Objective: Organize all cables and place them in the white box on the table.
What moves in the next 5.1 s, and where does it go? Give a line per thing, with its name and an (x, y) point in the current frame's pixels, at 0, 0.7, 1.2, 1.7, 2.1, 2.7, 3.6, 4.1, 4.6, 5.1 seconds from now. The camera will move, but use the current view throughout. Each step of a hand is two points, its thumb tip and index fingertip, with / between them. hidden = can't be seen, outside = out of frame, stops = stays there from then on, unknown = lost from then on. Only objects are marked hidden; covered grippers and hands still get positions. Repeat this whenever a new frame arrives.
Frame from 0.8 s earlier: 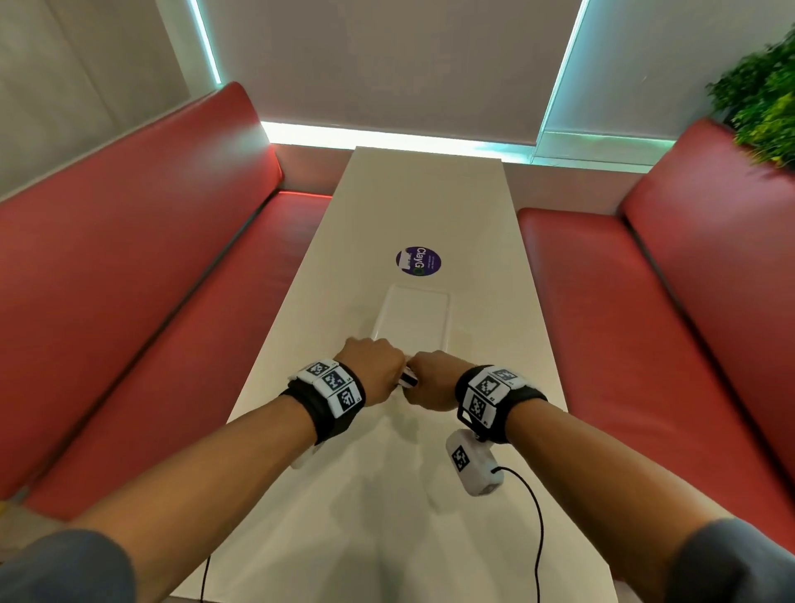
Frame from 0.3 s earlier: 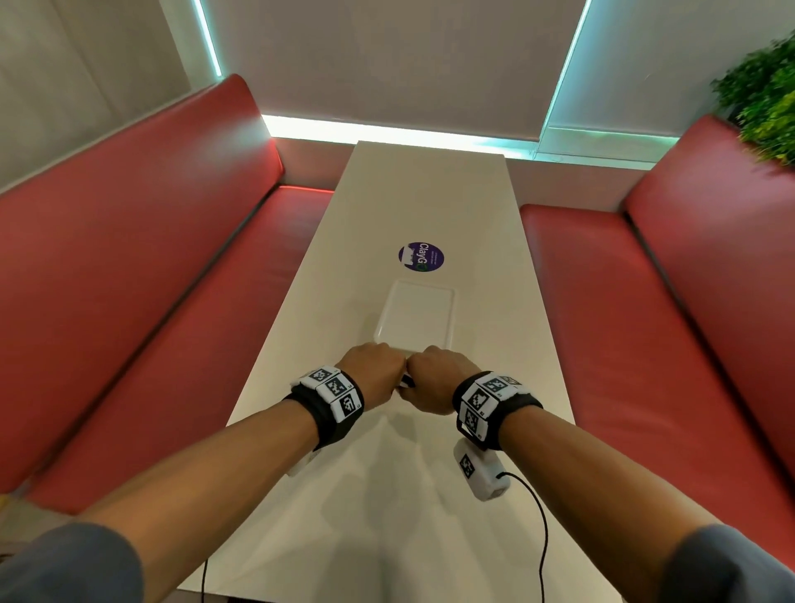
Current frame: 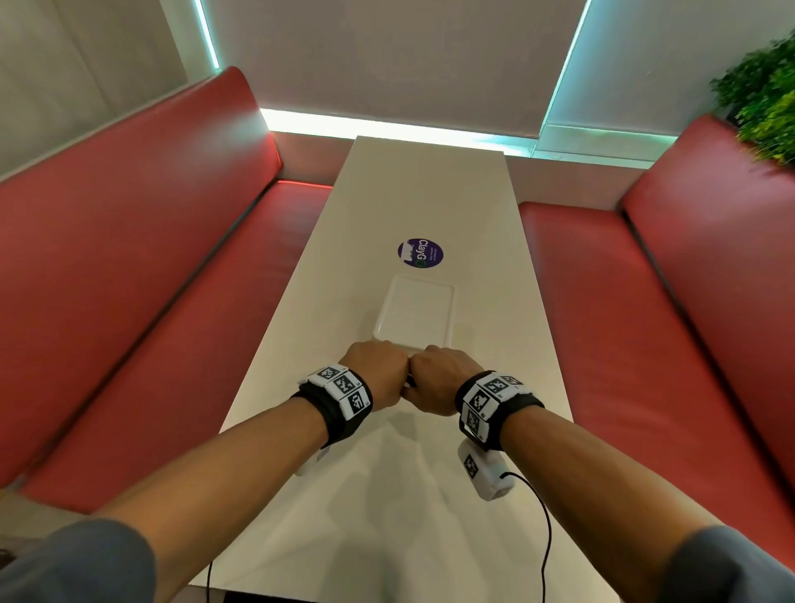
bundle of black and white cables: (410, 379) (415, 373) (399, 313) (412, 328) (411, 326) (407, 351) (405, 373) (409, 372) (415, 390) (415, 389)
clear plastic drawer: hidden hidden (408, 362) (409, 380) (410, 383) (408, 404) stops
left hand: (392, 375)/(392, 379) (400, 402)/(397, 382) (407, 369)/(407, 387) (395, 403)/(389, 410) (390, 385)/(377, 397) (384, 326)/(398, 314) (392, 330)/(402, 318) stops
right hand: (400, 382)/(415, 385) (431, 387)/(442, 391) (408, 332)/(412, 336) (423, 347)/(425, 349) (423, 345)/(425, 348) (418, 367)/(425, 364) (415, 380)/(421, 388) (399, 377)/(429, 362) (431, 378)/(441, 377) (407, 388)/(428, 426)

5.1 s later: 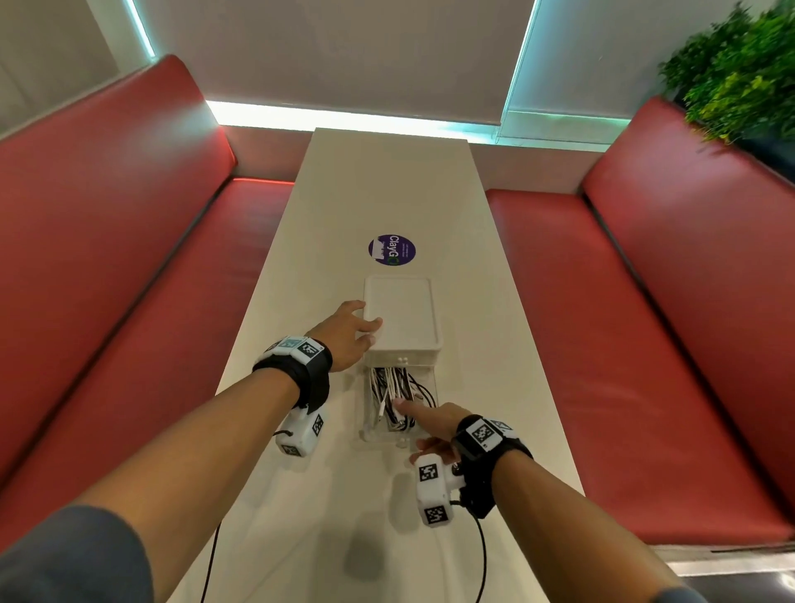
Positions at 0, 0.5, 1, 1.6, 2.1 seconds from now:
bundle of black and white cables: (399, 397) (399, 385) (401, 381) hidden hidden
clear plastic drawer: (399, 412) (398, 399) (397, 390) (398, 371) (398, 373)
left hand: (370, 335)/(379, 322) (371, 335)/(379, 322) (370, 336)/(378, 323) (369, 336)/(381, 324) (337, 335)/(337, 307)
right hand: (390, 399)/(415, 434) (395, 382)/(413, 411) (407, 387)/(414, 407) (407, 381)/(405, 377) (434, 381)/(426, 377)

